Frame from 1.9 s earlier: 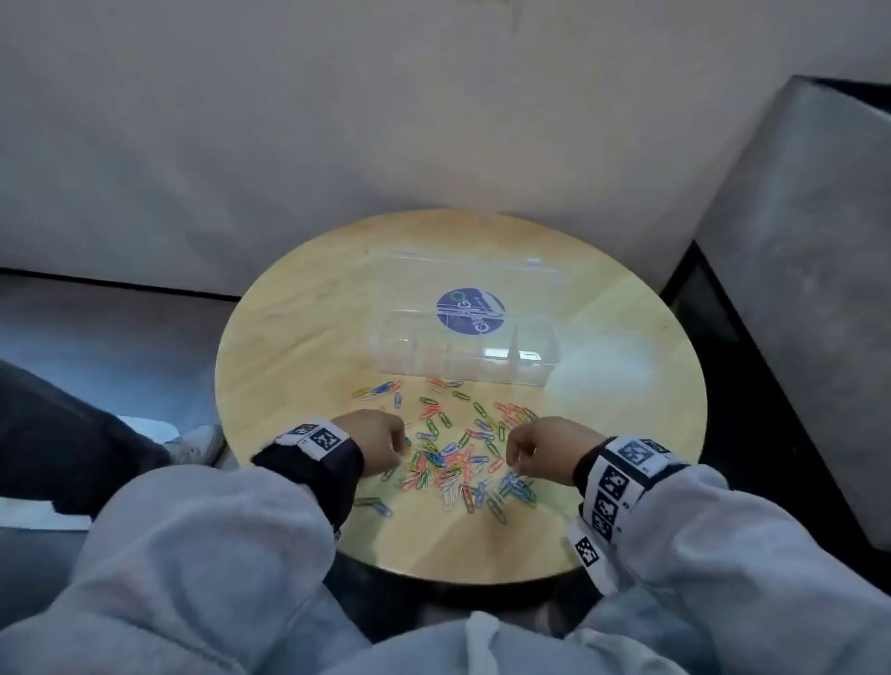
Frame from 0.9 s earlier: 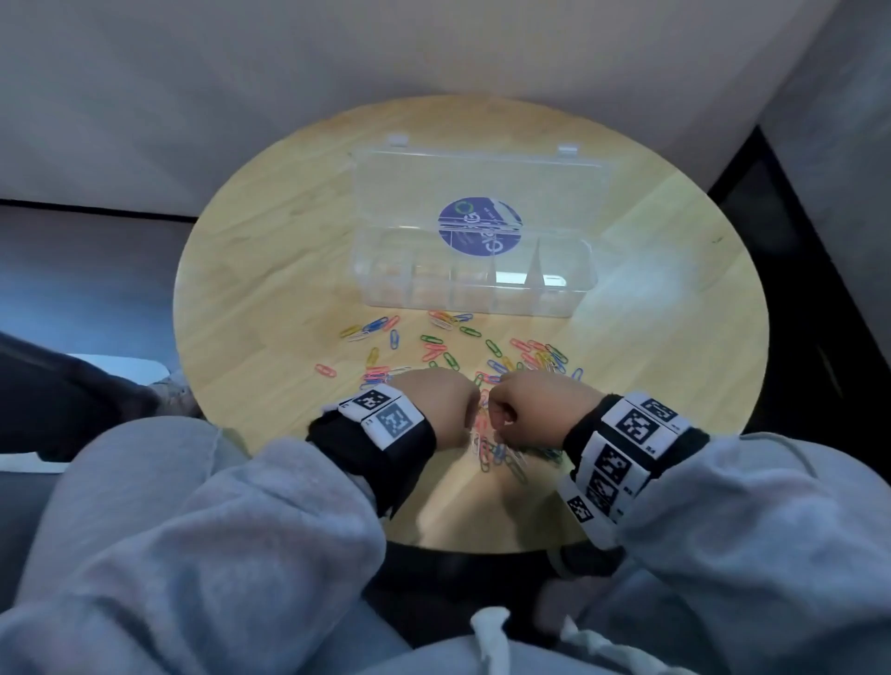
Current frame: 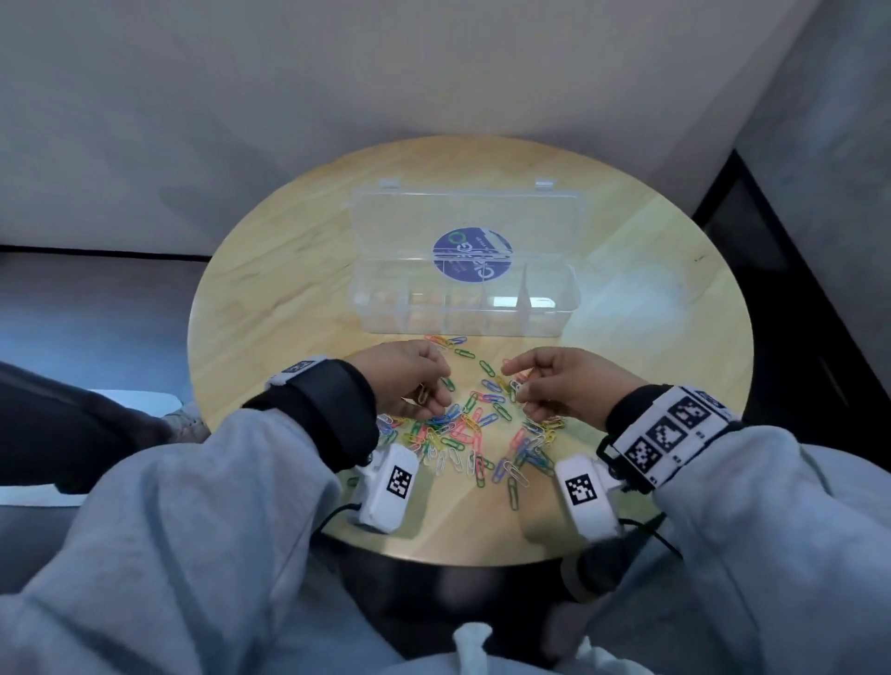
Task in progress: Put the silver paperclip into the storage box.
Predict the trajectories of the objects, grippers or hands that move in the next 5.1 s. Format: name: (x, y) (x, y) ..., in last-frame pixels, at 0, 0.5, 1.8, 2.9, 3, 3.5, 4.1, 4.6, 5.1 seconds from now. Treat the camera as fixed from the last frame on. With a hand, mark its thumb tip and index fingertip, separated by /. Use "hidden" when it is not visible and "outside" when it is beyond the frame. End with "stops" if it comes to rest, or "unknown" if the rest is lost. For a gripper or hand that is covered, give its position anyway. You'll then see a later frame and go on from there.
bunch of silver paperclips: (420, 395) hidden hidden hidden hidden hidden hidden hidden (443, 378)
left hand: (435, 380)/(449, 373) (450, 450)/(463, 447) (479, 429)/(475, 416) (478, 453)/(477, 446) (476, 445)/(477, 433) (477, 447)/(477, 437) (468, 458)/(466, 458) (465, 405)/(459, 397) (451, 366)/(470, 354)
right hand: (521, 392)/(510, 381) (516, 450)/(530, 443) (520, 455)/(527, 455) (552, 436)/(532, 423) (547, 437)/(531, 424) (538, 435)/(530, 431) (533, 439)/(531, 439) (538, 421)/(543, 422) (535, 381)/(527, 372)

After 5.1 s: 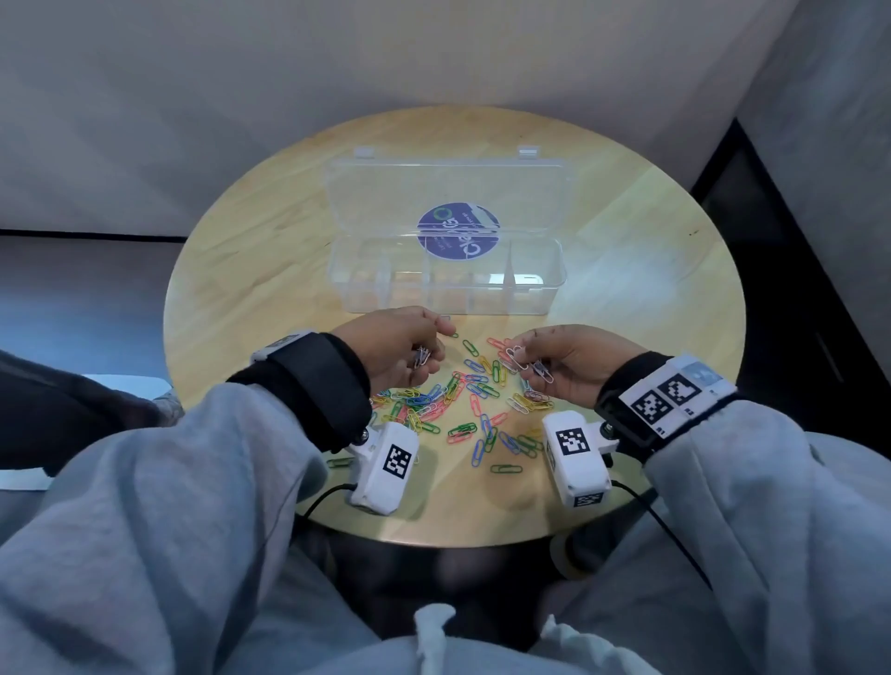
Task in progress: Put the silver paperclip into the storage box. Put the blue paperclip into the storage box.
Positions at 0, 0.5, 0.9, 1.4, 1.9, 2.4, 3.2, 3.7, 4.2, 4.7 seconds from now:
bunch of silver paperclips: (537, 369) (561, 351) hidden hidden hidden (563, 303) (528, 279) stops
bunch of silver paperclips: (420, 358) hidden hidden hidden hidden (473, 286) hidden hidden hidden hidden
left hand: (429, 346)/(448, 332) (507, 385)/(511, 380) (521, 404)/(523, 395) (506, 404)/(506, 388) (505, 409)/(501, 405) (481, 273)/(488, 267) (549, 202)/(561, 219) (480, 368)/(497, 368) (487, 385)/(486, 368) (482, 377)/(481, 373)
right hand: (517, 361)/(508, 351) (552, 327)/(543, 336) (551, 367)/(580, 362) (546, 364)/(581, 356) (546, 362)/(574, 362) (572, 274)/(545, 273) (585, 242)/(556, 233) (576, 330)/(557, 330) (553, 371)/(530, 355) (550, 367)/(538, 365)

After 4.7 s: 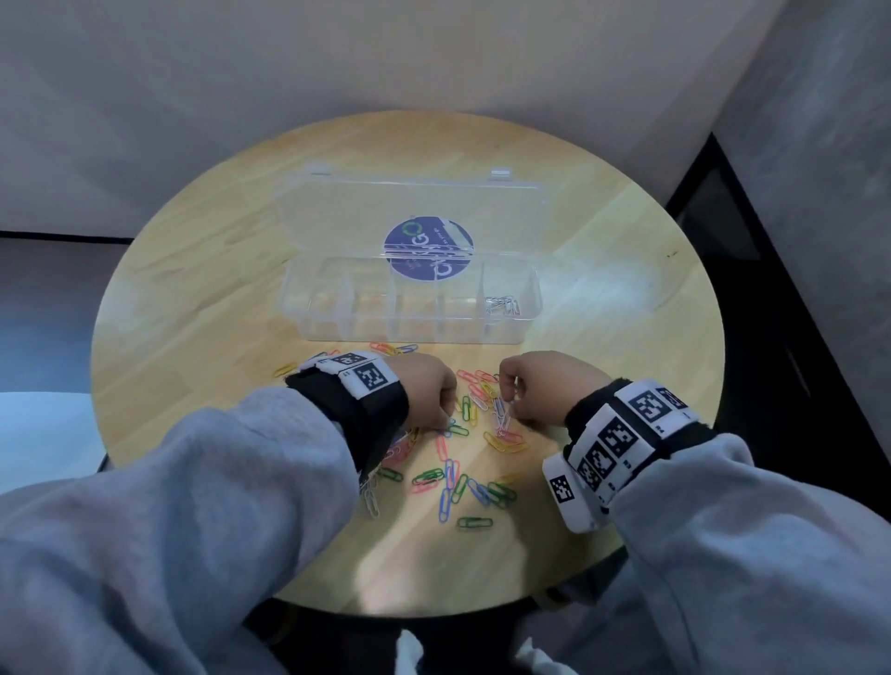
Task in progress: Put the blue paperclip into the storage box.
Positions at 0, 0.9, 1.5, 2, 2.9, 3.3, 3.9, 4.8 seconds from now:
bunch of blue paperclips: hidden (582, 378) (553, 386) (529, 393) hidden hidden hidden (537, 399)
left hand: (451, 416)/(450, 412) (454, 388)/(455, 404) (436, 426)/(445, 423) (439, 401)/(440, 397) (445, 468)/(463, 464) (446, 474)/(453, 467) (452, 456)/(446, 449) (441, 402)/(442, 394)
right hand: (524, 403)/(511, 402) (571, 370)/(563, 379) (548, 433)/(538, 426) (534, 399)/(538, 395) (500, 414)/(496, 395) (505, 407)/(516, 401) (510, 408)/(527, 412) (515, 378)/(511, 392)

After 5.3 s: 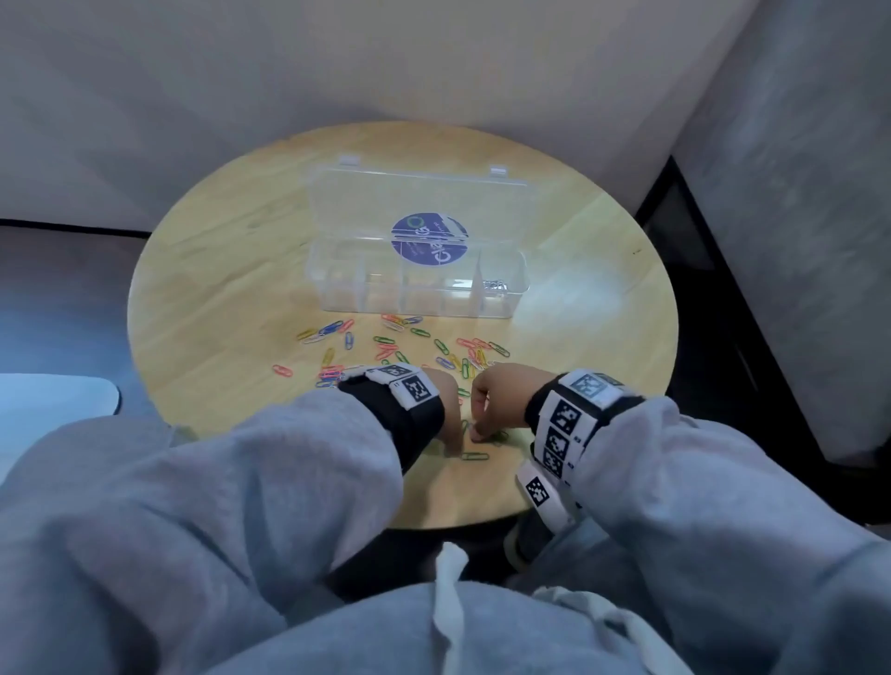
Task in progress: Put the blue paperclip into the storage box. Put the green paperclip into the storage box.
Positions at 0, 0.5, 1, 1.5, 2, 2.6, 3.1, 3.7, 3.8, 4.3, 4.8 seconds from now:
bunch of blue paperclips: (518, 330) (511, 304) (503, 279) (486, 265) (458, 283) stops
bunch of blue paperclips: (420, 329) (421, 300) (422, 271) (455, 266) hidden hidden hidden hidden hidden hidden hidden
left hand: (466, 450)/(434, 430) (447, 422)/(438, 419) (446, 244)/(443, 251) (467, 201)/(477, 230) (478, 332)/(485, 326) (461, 434)/(465, 420) (448, 422)/(452, 419) (453, 379)/(464, 384) (481, 397)/(475, 399) (485, 460)/(479, 452) (434, 346)/(434, 335)
right hand: (470, 432)/(480, 419) (479, 410)/(489, 409) (494, 261)/(478, 256) (482, 215)/(481, 238) (499, 308)/(495, 305) (488, 440)/(515, 431) (496, 427)/(505, 425) (527, 356)/(521, 360) (525, 348)/(521, 358) (526, 333)/(519, 350) (479, 381)/(482, 377)

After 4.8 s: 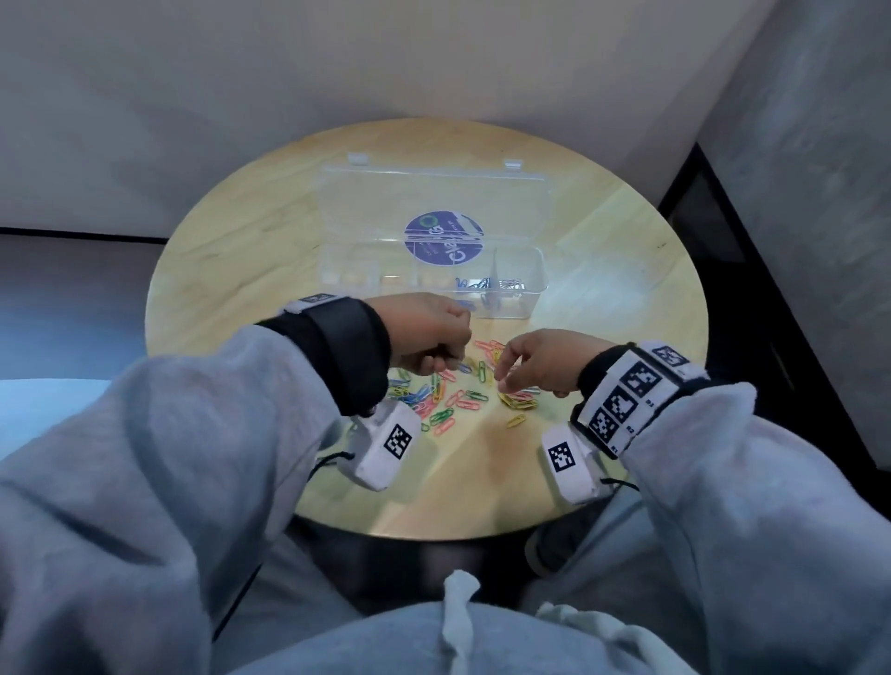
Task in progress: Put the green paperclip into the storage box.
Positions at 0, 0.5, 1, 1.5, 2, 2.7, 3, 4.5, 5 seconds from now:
bunch of green paperclips: hidden hidden hidden (536, 375) (528, 367) hidden hidden hidden (505, 316)
bunch of green paperclips: hidden (423, 345) (419, 355) (416, 365) (413, 374) hidden hidden (396, 331) (397, 298)
left hand: (449, 351)/(449, 340) (449, 321)/(439, 344) (445, 411)/(445, 404) (443, 416)/(442, 408) (443, 374)/(438, 370) (422, 403)/(438, 398) (422, 418)/(434, 413) (411, 319)/(407, 309) (396, 235)/(418, 265)
right hand: (496, 386)/(500, 382) (487, 392)/(476, 389) (490, 392)/(501, 390) (508, 368)/(517, 356) (513, 353)/(506, 358) (461, 407)/(471, 405) (468, 415)/(475, 413) (476, 379)/(494, 370) (493, 300)/(477, 302)

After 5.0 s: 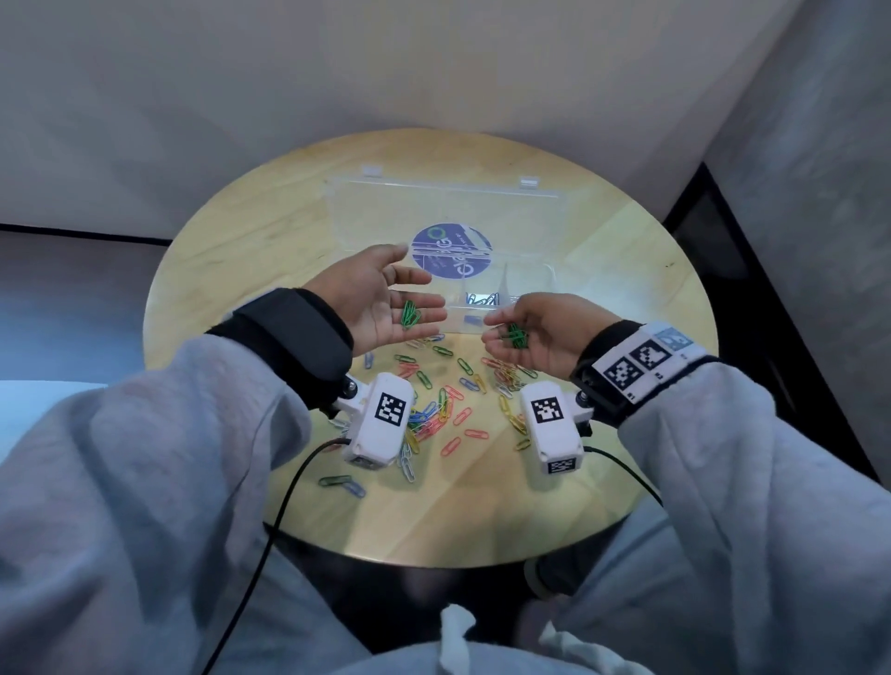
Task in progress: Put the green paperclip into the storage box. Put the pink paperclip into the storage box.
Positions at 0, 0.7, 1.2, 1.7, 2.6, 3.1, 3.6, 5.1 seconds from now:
bunch of green paperclips: (517, 335) (470, 312) (441, 297) stops
bunch of green paperclips: (408, 315) (443, 286) hidden hidden hidden hidden hidden hidden
bunch of pink paperclips: hidden hidden hidden hidden hidden (518, 367) hidden (575, 349)
left hand: (409, 251)/(430, 282) (433, 205)/(453, 248) (463, 375)/(461, 367) (453, 445)/(441, 437) (446, 410)/(439, 406) (456, 359)/(459, 365) (459, 393)/(456, 385) (509, 342)/(526, 343)
right hand: (506, 319)/(489, 321) (481, 274)/(456, 270) (490, 378)/(486, 377) (470, 433)/(461, 416) (476, 425)/(484, 430) (515, 365)/(506, 363) (542, 361)/(544, 363) (567, 336)/(557, 332)

